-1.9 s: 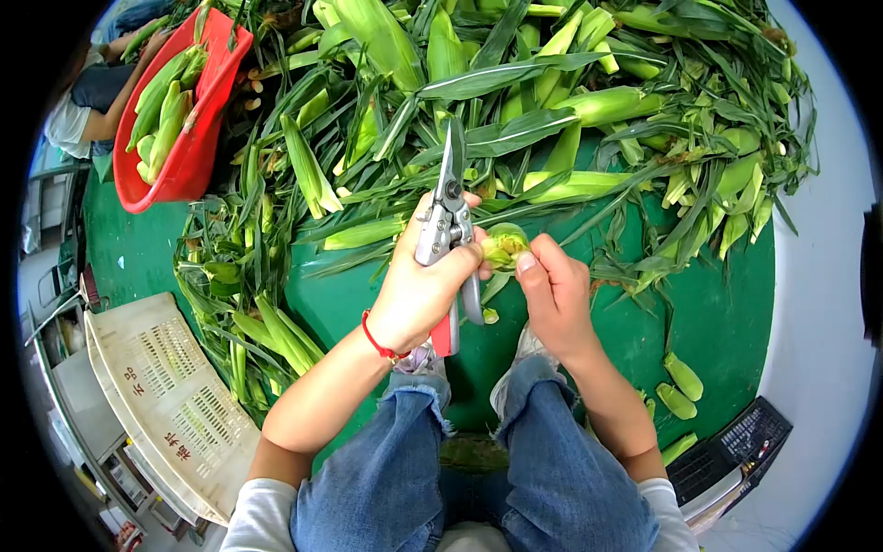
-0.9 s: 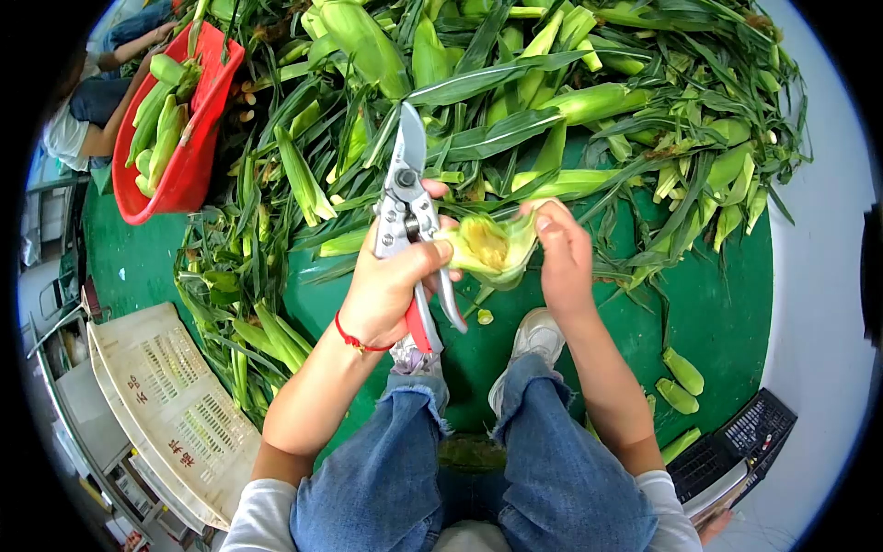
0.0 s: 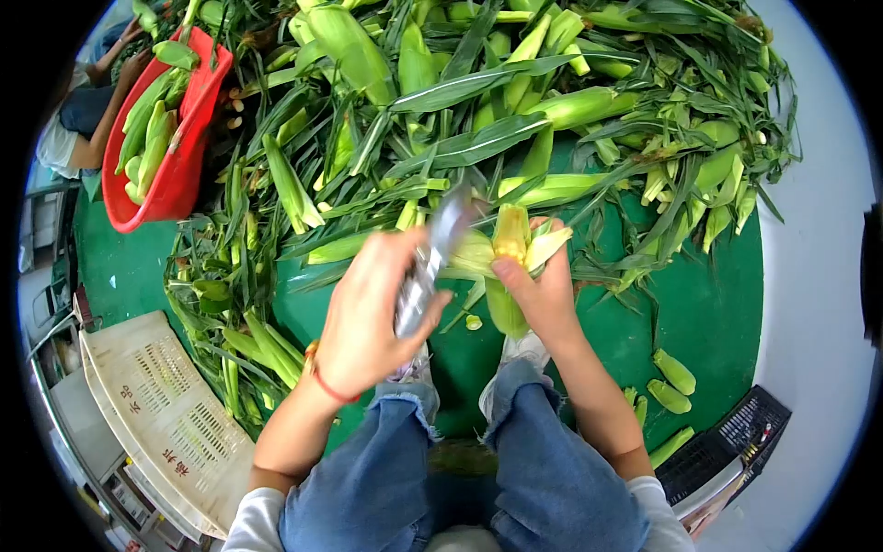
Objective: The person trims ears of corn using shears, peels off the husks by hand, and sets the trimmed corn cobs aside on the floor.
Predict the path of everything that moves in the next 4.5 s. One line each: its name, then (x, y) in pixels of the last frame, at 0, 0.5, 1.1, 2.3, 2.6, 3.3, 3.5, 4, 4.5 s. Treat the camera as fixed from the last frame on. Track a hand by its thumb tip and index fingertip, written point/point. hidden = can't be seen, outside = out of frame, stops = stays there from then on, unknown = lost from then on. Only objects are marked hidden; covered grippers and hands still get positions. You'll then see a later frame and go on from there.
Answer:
red-handled pruning shears: (429, 265) (453, 298) (457, 289) (466, 303) (388, 259) (411, 267) (404, 268) (331, 262) (361, 299)
ear of corn: (510, 269) (521, 267) (509, 278) (507, 279) (511, 280) (477, 317) (458, 299) (511, 295) (660, 417)
left hand: (435, 296)/(429, 237) (436, 339)/(446, 277) (427, 316)/(435, 280) (443, 342)/(456, 278) (368, 296)/(366, 254) (463, 298)/(435, 245) (452, 293)/(419, 247) (344, 238)/(335, 211) (374, 289)/(369, 264)
right hand: (492, 262)/(522, 233) (484, 278)/(528, 242) (474, 284)/(511, 249) (486, 291)/(519, 255) (499, 297)/(538, 264) (491, 281)/(501, 216) (449, 323)/(464, 250) (506, 327)/(525, 270) (653, 392)/(667, 377)

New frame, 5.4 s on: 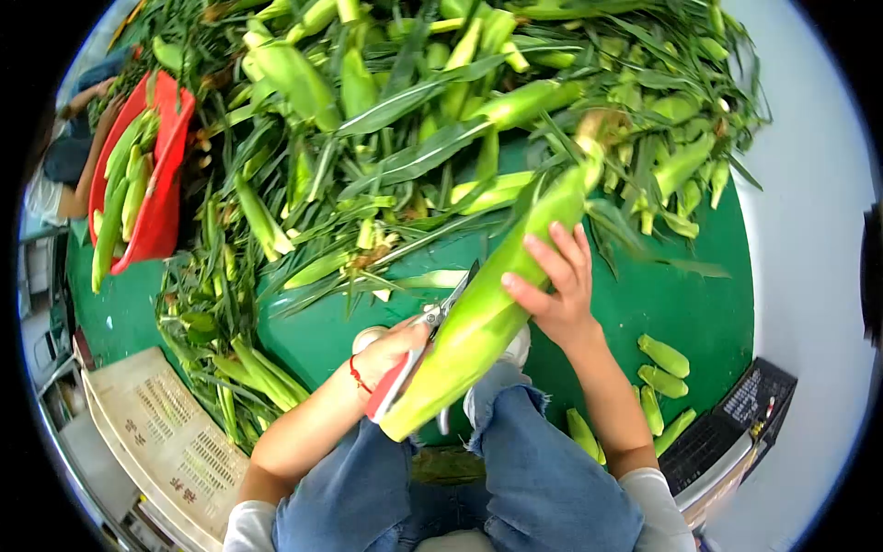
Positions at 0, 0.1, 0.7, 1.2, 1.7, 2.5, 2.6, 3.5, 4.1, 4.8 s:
red-handled pruning shears: (425, 331) (406, 315) (426, 322) (349, 310) (435, 340) (400, 275) (394, 295) (439, 301) (328, 310) (382, 313)
ear of corn: (490, 304) (469, 292) (504, 272) (573, 241) (554, 259) (496, 255) (505, 258) (511, 310) (655, 414) hidden
ear of corn: (682, 166) (682, 166) (682, 166) (682, 166) (682, 166) (682, 166) (682, 166) (682, 166) (682, 166) (684, 193)
left hand: (417, 322)/(462, 327) (416, 326)/(440, 298) (436, 349)/(430, 296) (372, 311)/(365, 277) (444, 346)/(459, 304) (408, 303)/(408, 239) (401, 322)/(402, 246) (450, 331)/(441, 255) (316, 302)/(336, 283) (389, 332)/(395, 290)
right hand: (518, 281)/(508, 270) (509, 255)/(489, 234) (512, 258)/(503, 239) (614, 229)/(592, 210) (581, 246)/(563, 214) (474, 291)/(496, 241) (487, 298)/(507, 244) (521, 276)/(471, 309) (634, 416)/(653, 394) (668, 195)/(671, 196)

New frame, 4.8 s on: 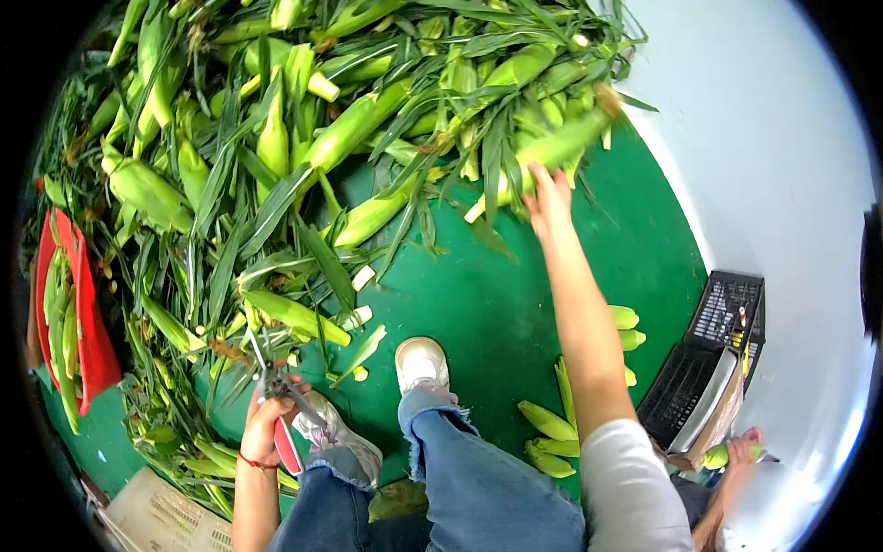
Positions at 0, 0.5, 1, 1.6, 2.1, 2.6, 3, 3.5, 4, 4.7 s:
red-handled pruning shears: (276, 389) (351, 412) (308, 393) (282, 378) (294, 364) (253, 364) (244, 362) (218, 359) (241, 393) (287, 395)
ear of corn: (552, 152) (443, 298) (354, 280) (326, 337) (333, 370) (297, 382) (261, 380) (272, 362) (312, 402) hidden
left hand: (285, 406)/(283, 363) (368, 435)/(363, 373) (327, 415)/(312, 363) (293, 402)/(275, 339) (308, 382)/(286, 324) (272, 374)/(263, 333) (269, 377)/(250, 330) (234, 370)/(223, 327) (271, 411)/(250, 358) (292, 387)/(290, 363)
right hand: (534, 161)/(542, 159) (442, 303)/(467, 260) (350, 319)/(378, 265) (375, 367)/(360, 313) (356, 328)/(338, 379) (345, 393)/(351, 350) (290, 392)/(314, 371) (331, 304)/(302, 321) (309, 439)/(278, 368) (519, 181)/(521, 190)

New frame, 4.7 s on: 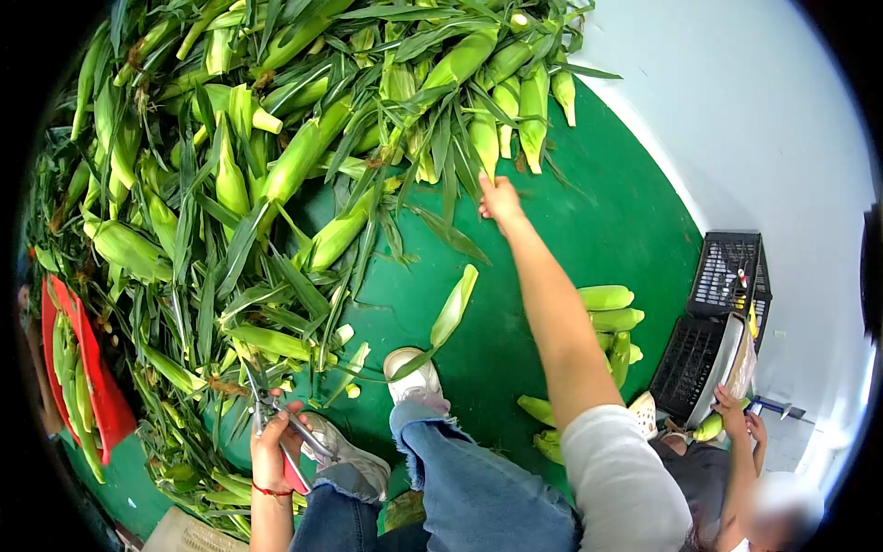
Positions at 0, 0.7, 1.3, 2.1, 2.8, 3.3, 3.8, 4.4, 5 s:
red-handled pruning shears: (276, 421) (290, 432) (292, 415) (263, 392) (290, 424) (293, 427) (238, 404) (231, 397) (220, 392)
ear of corn: (484, 138) (415, 285) (290, 349) (270, 379) (312, 399) (311, 398) (273, 413) (230, 399) (227, 414)
left hand: (279, 413)/(276, 390) (294, 436)/(296, 399) (300, 427)/(297, 377) (278, 414)/(253, 354) (302, 449)/(285, 387) (306, 450)/(297, 405) (262, 409)/(241, 373) (252, 405)/(232, 373) (241, 402)/(223, 370)
right hand: (481, 176)/(486, 184) (418, 306)/(429, 284) (309, 356)/(316, 300) (308, 390)/(302, 344) (350, 414)/(335, 368) (349, 415)/(332, 369) (333, 413)/(308, 368) (272, 410)/(284, 393) (264, 413)/(273, 404)

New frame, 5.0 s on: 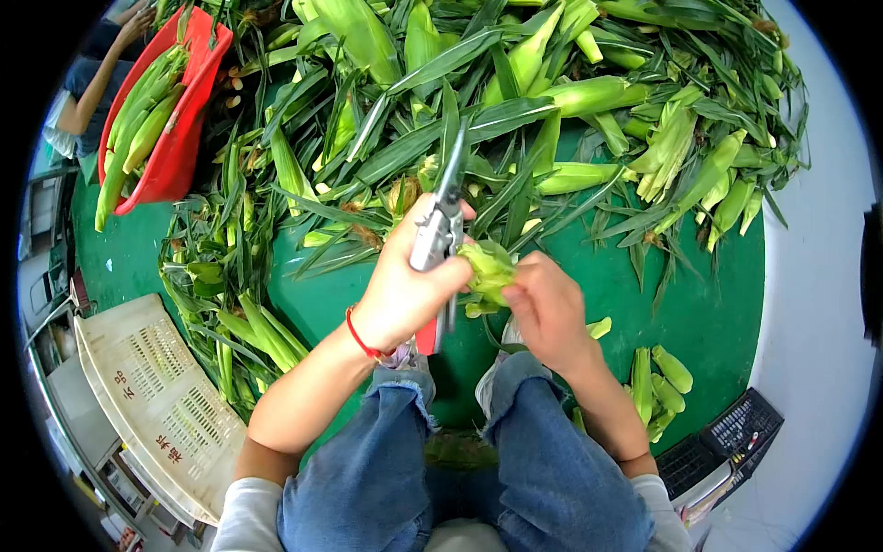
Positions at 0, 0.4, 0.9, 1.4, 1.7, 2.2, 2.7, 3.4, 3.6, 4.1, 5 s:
red-handled pruning shears: (440, 235) (417, 240) (482, 295) (429, 291) (429, 278) (451, 282) (472, 332) (476, 308) (470, 312) (474, 251) (476, 292)
ear of corn: (488, 272) (505, 268) (548, 320) (670, 391) stops
ear of corn: (728, 207) (728, 207) (728, 207) (728, 207) (734, 207) (630, 285) (631, 265) (619, 270) (623, 250) (553, 246) (543, 305)
left hand: (467, 263)/(470, 216) (434, 254)/(448, 208) (501, 350)/(492, 261) (439, 280)/(442, 261) (442, 277)/(437, 256) (466, 278)/(463, 258) (490, 346)/(491, 310) (493, 326)/(498, 277) (485, 348)/(494, 282) (471, 284)/(489, 209) (486, 322)/(493, 235)
right hand: (494, 292)/(516, 290) (579, 243)/(560, 245) (491, 367)/(535, 278) (648, 365)/(663, 353) (714, 244)/(709, 246) (576, 314)/(569, 318) (630, 267)/(628, 260) (583, 287)/(603, 258) (634, 259)/(606, 231) (555, 277)/(550, 248) (563, 286)/(512, 309)

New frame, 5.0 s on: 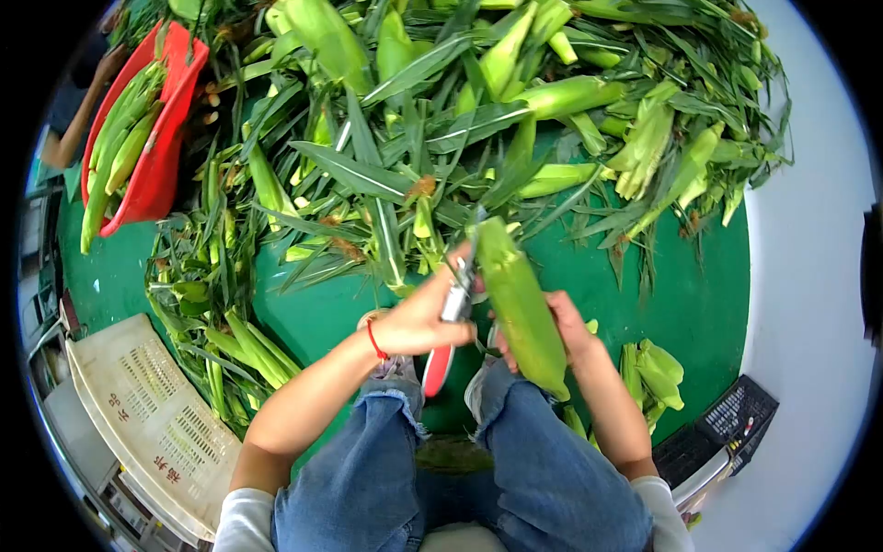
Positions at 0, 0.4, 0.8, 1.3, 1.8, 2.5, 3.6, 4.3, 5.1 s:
red-handled pruning shears: (457, 301) (273, 248) (283, 294) (314, 277) (413, 238) (416, 303) (448, 299) (431, 324) (419, 299)
ear of corn: (523, 310) (615, 341) (649, 414) hidden hidden hidden hidden hidden hidden
ear of corn: (690, 166) (690, 166) (690, 166) (684, 185) (549, 310) (609, 251) (582, 275) (554, 250) (539, 299)
green corn husk piece: hidden hidden hidden hidden hidden hidden (520, 266) (477, 292) (477, 292)
left hand: (468, 330)/(471, 243) (284, 245)/(276, 224) (288, 283)/(284, 265) (329, 290)/(312, 240) (456, 283)/(443, 217) (446, 327)/(433, 262) (469, 338)/(470, 279) (448, 356)/(440, 287) (413, 313)/(416, 266)
right hand: (543, 290)/(493, 314) (592, 372)/(614, 344) (641, 380)/(660, 361) (659, 206)/(652, 202) (630, 342)/(635, 309) (621, 249)/(633, 234) (627, 250)/(582, 218) (559, 270)/(556, 250) (559, 297)/(527, 285)

